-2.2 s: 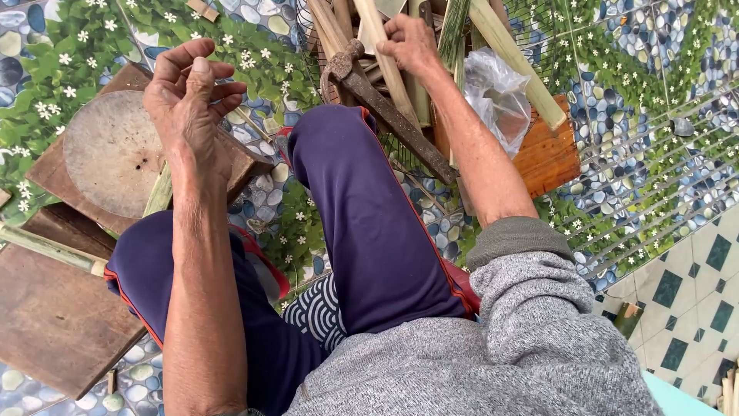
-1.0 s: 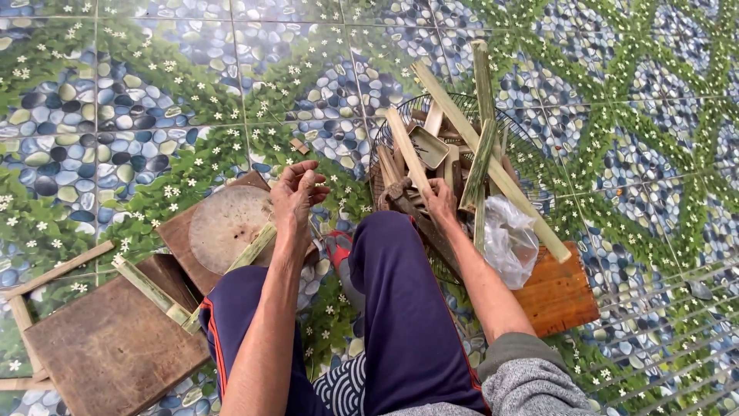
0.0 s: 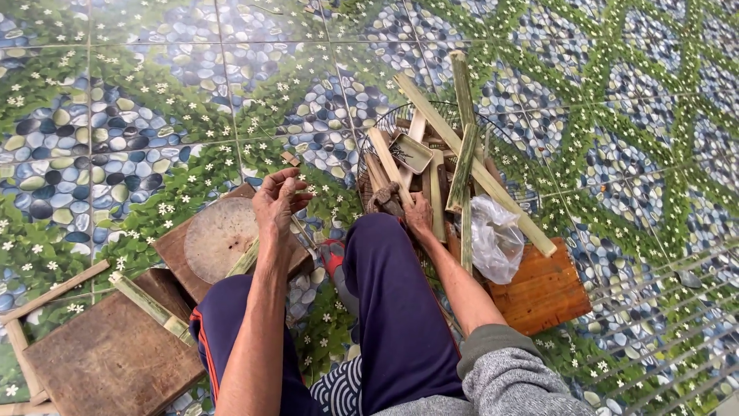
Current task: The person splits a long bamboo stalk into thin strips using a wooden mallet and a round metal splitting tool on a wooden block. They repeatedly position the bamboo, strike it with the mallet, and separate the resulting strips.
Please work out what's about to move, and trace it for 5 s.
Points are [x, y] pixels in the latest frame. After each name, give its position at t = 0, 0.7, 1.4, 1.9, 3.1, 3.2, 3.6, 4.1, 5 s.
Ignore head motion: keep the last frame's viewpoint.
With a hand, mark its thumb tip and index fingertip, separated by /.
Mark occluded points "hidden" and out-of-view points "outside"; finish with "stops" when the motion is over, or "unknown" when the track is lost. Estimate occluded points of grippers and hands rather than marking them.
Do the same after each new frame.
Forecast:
pale split bamboo strip: [390, 165] [395, 161] [390, 170] [388, 169] [385, 166] [385, 166] [387, 164] [393, 166] [408, 187]
left hand: [290, 177]/[293, 171] [288, 175]/[292, 170] [295, 182]/[298, 176] [297, 181]/[299, 175] [294, 181]/[297, 174] [294, 181]/[297, 174] [303, 179]/[305, 172] [317, 178]/[319, 173] [322, 178]/[319, 175]
right hand: [402, 202]/[405, 195] [409, 201]/[412, 199] [406, 205]/[405, 205] [406, 203]/[407, 205] [406, 203]/[407, 204] [407, 203]/[407, 205] [408, 203]/[408, 204] [409, 202]/[407, 201] [448, 207]/[446, 204]

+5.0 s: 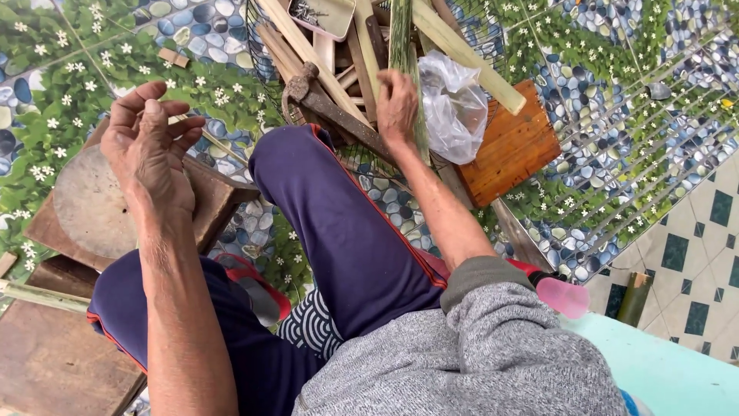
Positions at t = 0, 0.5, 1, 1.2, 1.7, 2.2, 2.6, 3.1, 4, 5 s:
pale split bamboo strip: [312, 58] [312, 58] [312, 58] [312, 58] [312, 58] [304, 58] [305, 54] [318, 44] [290, 9] [307, 6]
left hand: [153, 98]/[157, 90] [154, 97]/[158, 93] [151, 99]/[155, 93] [148, 98]/[154, 93] [149, 98]/[151, 91] [140, 99]/[149, 91] [141, 103]/[148, 91] [135, 106]/[143, 95] [160, 103]/[171, 91] [140, 109]/[141, 95]
right hand: [385, 79]/[381, 76] [400, 77]/[404, 47] [410, 73]/[405, 60] [391, 96]/[386, 96] [359, 93]/[373, 74] [332, 91]/[347, 84] [346, 89]/[345, 77] [348, 75]/[347, 71] [312, 53]/[312, 41] [315, 50]/[326, 41]

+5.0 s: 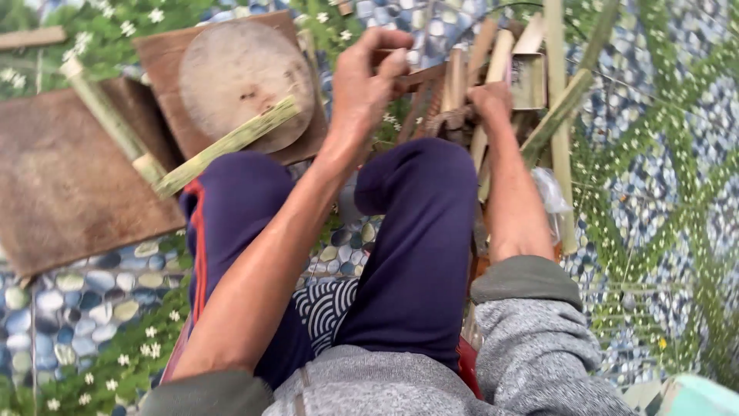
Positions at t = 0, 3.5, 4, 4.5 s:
pale split bamboo strip: [498, 64] [498, 116] stops
left hand: [399, 55]/[410, 47] [189, 61]/[180, 75] [215, 107]/[209, 98] [251, 131]/[265, 121]

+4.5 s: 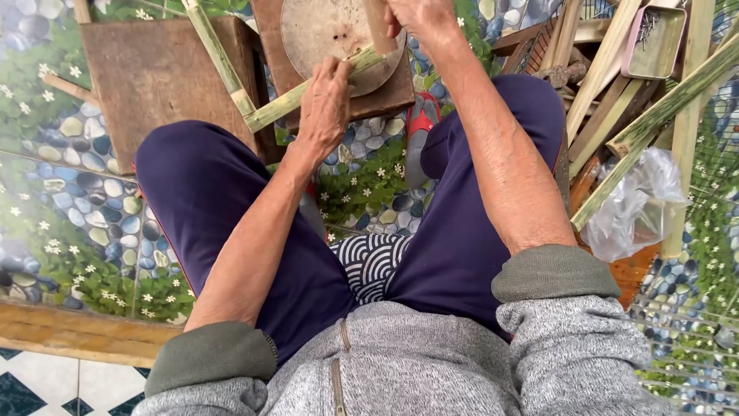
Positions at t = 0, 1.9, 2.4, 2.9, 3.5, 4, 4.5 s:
L-shaped green bamboo frame: [263, 117] [273, 61] [305, 82] [296, 92] [305, 108] [338, 98] [372, 72]
flat tan wooden slat: hidden hidden hidden [421, 13] [410, 13] [409, 15] [400, 20]
left hand: [334, 81]/[348, 72] [297, 33]/[302, 25] [346, 58]/[352, 38] [343, 61]/[331, 40] [274, 61]/[272, 57] [292, 67]/[287, 66] [332, 81]/[310, 88]

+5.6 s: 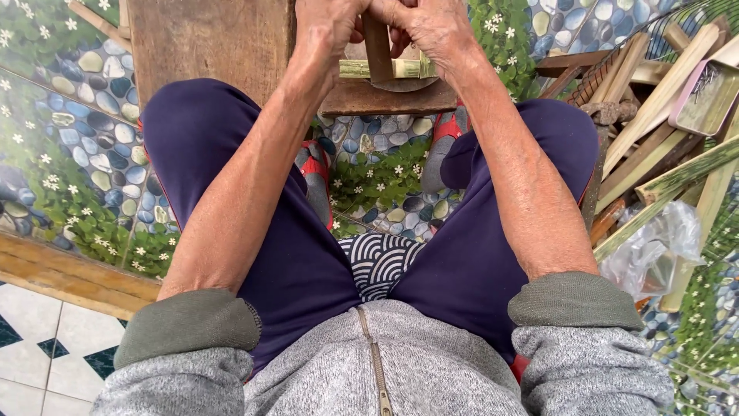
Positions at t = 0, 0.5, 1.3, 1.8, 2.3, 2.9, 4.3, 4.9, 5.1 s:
L-shaped green bamboo frame: [413, 69] [419, 69] [502, 12] [527, 5] outside outside [395, 38] [386, 85] [417, 146]
claw hammer with dark wooden handle: [600, 144] [600, 144] [600, 144] [600, 144] [600, 144] [600, 144] [634, 193] outside outside
flat tan wooden slat: [376, 40] [337, 13] outside outside outside hidden [375, 48] stops
left hand: outside/[362, 5] outside outside outside [373, 21]/[368, 10] outside outside outside [464, 29]/[487, 51]
right hand: [365, 4]/[384, 19] [408, 24]/outside outside outside outside outside [644, 191]/[643, 167] [715, 75]/[715, 78] outside

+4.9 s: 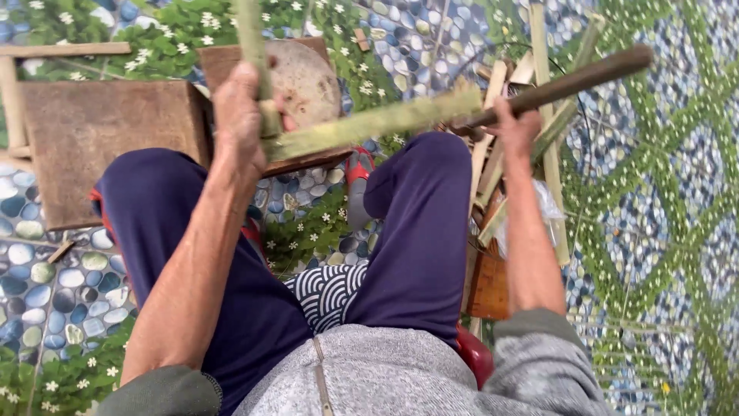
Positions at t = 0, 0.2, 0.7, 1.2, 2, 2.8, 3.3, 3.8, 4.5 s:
L-shaped green bamboo frame: [279, 144] [315, 183] [361, 256] [362, 254] [361, 255] [363, 255] [359, 252] [351, 239] [360, 230]
claw hammer with dark wooden handle: [548, 92] [596, 96] [569, 153] [506, 142] [562, 138] [575, 142] [579, 141] [489, 129] [472, 153]
left hand: [254, 69]/[273, 66] [318, 97]/[342, 108] [407, 205]/[401, 221] [408, 203]/[399, 219] [408, 204]/[394, 217] [409, 202]/[397, 216] [408, 198]/[394, 215] [393, 181]/[386, 196] [396, 170]/[396, 184]
right hand: [497, 99]/[500, 101] [552, 91]/[561, 97] [525, 149]/[542, 139] [479, 136]/[494, 115] [530, 124]/[530, 137] [559, 136]/[535, 156] [570, 131]/[556, 139] [472, 122]/[470, 136] [477, 137]/[498, 118]

